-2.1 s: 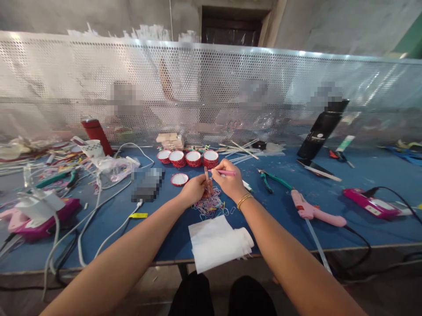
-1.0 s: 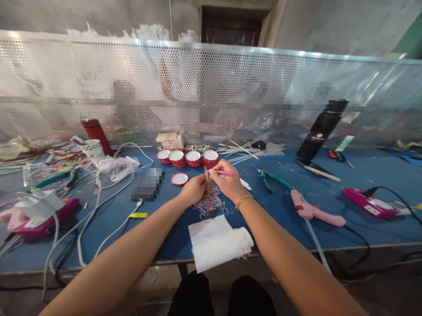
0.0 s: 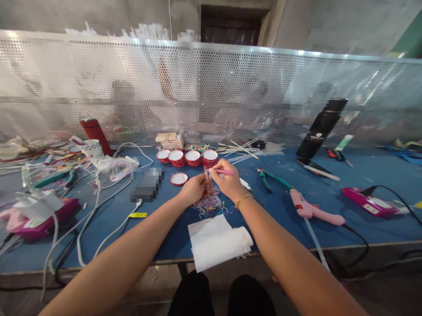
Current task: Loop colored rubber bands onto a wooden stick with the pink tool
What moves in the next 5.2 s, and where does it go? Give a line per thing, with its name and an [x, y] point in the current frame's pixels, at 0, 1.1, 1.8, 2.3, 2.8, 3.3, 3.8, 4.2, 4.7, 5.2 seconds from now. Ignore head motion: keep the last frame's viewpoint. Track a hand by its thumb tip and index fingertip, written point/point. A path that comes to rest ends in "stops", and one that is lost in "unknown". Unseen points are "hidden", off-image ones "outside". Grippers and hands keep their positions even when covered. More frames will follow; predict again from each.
left hand: [212, 181]/[211, 185] [212, 181]/[210, 185] [209, 183]/[210, 185] [210, 185]/[210, 187] [209, 185]/[209, 189] [211, 186]/[211, 191] [213, 179]/[211, 188] [215, 178]/[214, 182] [215, 176]/[212, 180] [215, 176]/[216, 178]
right hand: [211, 169]/[215, 173] [212, 168]/[216, 173] [212, 169]/[216, 174] [214, 168]/[217, 172] [211, 168]/[215, 171] [210, 168]/[209, 172] [209, 168]/[208, 171] [211, 171]/[210, 169] [212, 168]/[210, 166] [210, 168]/[207, 170]

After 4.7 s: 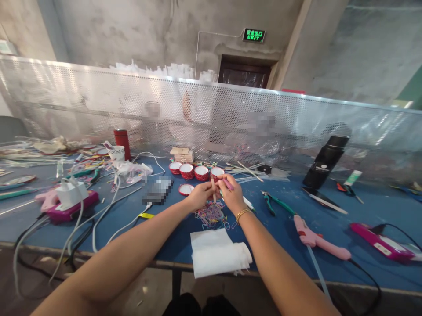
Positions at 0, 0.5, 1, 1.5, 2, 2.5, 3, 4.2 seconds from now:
left hand: [222, 189]/[219, 193] [222, 188]/[222, 191] [220, 187]/[219, 193] [214, 190]/[216, 190] [216, 192]/[218, 194] [218, 192]/[216, 193] [217, 193]/[219, 197] [226, 198]/[224, 201]

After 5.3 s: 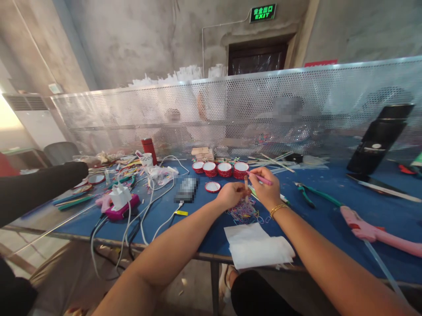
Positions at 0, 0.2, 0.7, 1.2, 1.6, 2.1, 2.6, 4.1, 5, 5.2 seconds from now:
left hand: [253, 192]/[249, 195] [253, 192]/[249, 195] [249, 190]/[246, 193] [250, 188]/[245, 191] [250, 186]/[243, 190] [243, 185]/[244, 189] [247, 186]/[243, 186] stops

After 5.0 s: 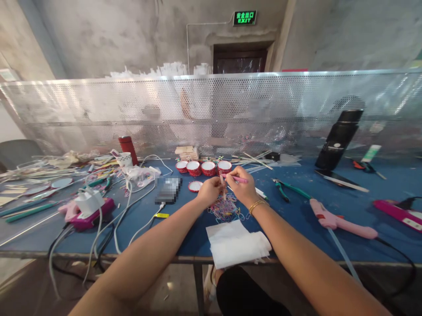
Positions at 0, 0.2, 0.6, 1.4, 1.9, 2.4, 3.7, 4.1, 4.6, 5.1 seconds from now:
right hand: [228, 175]/[230, 179] [229, 175]/[230, 178] [229, 175]/[231, 178] [229, 175]/[231, 178] [231, 174]/[233, 178] [229, 175]/[231, 178] [236, 170]/[228, 169] [231, 174]/[229, 174] [231, 173]/[233, 178] [228, 174]/[229, 178]

